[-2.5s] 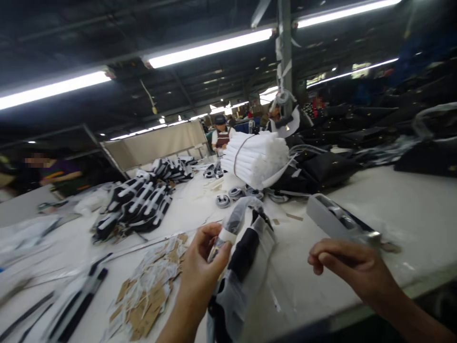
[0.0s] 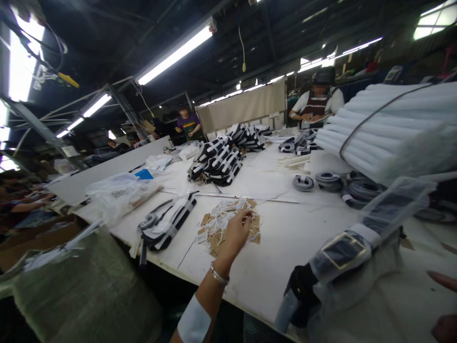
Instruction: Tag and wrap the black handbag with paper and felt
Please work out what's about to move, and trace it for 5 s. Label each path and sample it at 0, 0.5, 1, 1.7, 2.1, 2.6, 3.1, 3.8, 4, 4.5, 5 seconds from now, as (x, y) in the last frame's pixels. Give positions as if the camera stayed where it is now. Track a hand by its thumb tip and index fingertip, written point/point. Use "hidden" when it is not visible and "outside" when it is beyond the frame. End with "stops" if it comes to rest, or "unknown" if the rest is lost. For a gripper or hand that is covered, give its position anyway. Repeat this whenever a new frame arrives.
paper hang tag with string: hidden hidden (254, 196) (338, 269) outside outside outside outside outside outside outside
left hand: (251, 218)/(255, 214) (258, 205)/(255, 205) (247, 146)/(241, 153) (391, 160)/(343, 172) unknown

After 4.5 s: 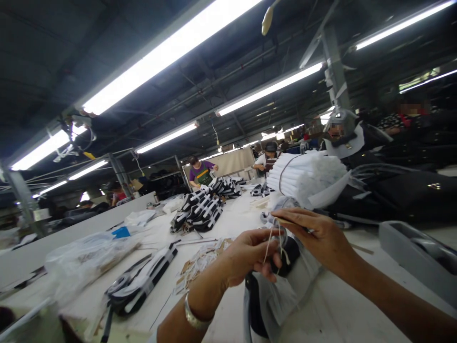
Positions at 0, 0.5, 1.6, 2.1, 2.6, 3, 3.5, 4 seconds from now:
paper hang tag with string: (270, 262) (282, 282) (285, 255) (293, 263) (320, 305) (287, 294) (274, 297) (256, 272)
left hand: (284, 242)/(287, 235) (298, 258)/(303, 264) (256, 212)/(258, 217) (283, 220)/(287, 228) (238, 232)/(243, 240) (258, 262)/(262, 252) (226, 245)/(233, 239) (232, 260)/(230, 240)
right hand: (283, 222)/(273, 214) (293, 230)/(277, 221) (312, 274)/(296, 264) (278, 262)/(272, 242) (279, 264)/(276, 271) (255, 252)/(255, 256) (261, 269)/(260, 260) (257, 277)/(253, 266)

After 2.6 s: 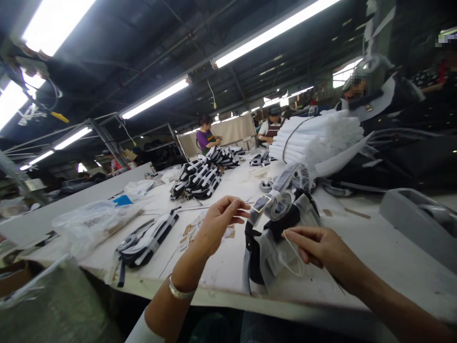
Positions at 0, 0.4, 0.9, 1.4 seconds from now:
paper hang tag with string: (325, 267) (290, 256) (277, 260) (260, 238)
left hand: (242, 200)/(246, 208) (262, 229)/(265, 219) (228, 212)/(235, 207) (234, 227)/(233, 207)
right hand: (284, 230)/(279, 235) (258, 219)/(257, 222) (265, 236)/(263, 226) (261, 243)/(256, 232)

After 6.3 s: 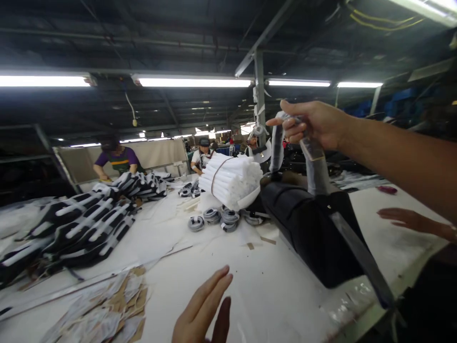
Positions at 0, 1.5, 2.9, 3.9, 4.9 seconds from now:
black handbag with gold clasp: (311, 227) outside (225, 337) (219, 330) (219, 330)
left hand: (220, 299)/(231, 277) (198, 288)/(207, 279) (176, 302)/(172, 276) outside/(219, 339) unknown
right hand: (281, 105)/(269, 130) outside/(213, 323) outside/(258, 314) outside/(225, 314) (245, 302)/(237, 299)

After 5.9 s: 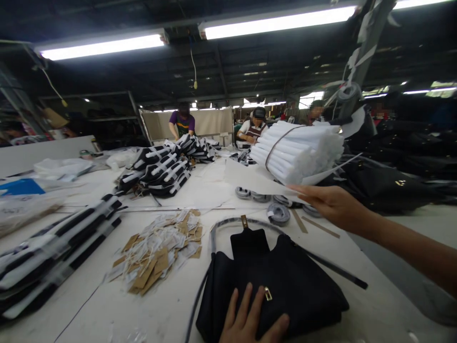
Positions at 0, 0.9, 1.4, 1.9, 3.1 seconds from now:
white protective paper sheet: (261, 181) (259, 281) (265, 288) (263, 287) (272, 276)
right hand: (300, 197)/(284, 191) (305, 330)/(276, 305) (285, 301)/(260, 289) (292, 308)/(257, 291) (290, 299)/(265, 290)

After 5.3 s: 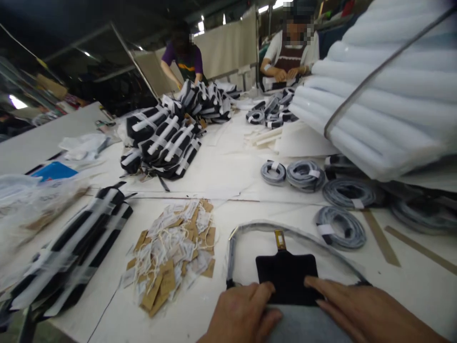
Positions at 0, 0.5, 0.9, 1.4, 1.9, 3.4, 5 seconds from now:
black handbag with gold clasp: (294, 314) (294, 314) (294, 314) (294, 314) outside (306, 338) (272, 250)
white protective paper sheet: (300, 326) outside outside outside outside outside hidden
left hand: (280, 315)/(276, 295) (283, 320)/(288, 311) outside outside outside outside unknown
right hand: (323, 303)/(305, 283) (332, 325)/(311, 315) outside/(313, 316) (307, 287)/(293, 255) outside outside (253, 141)/(249, 139)

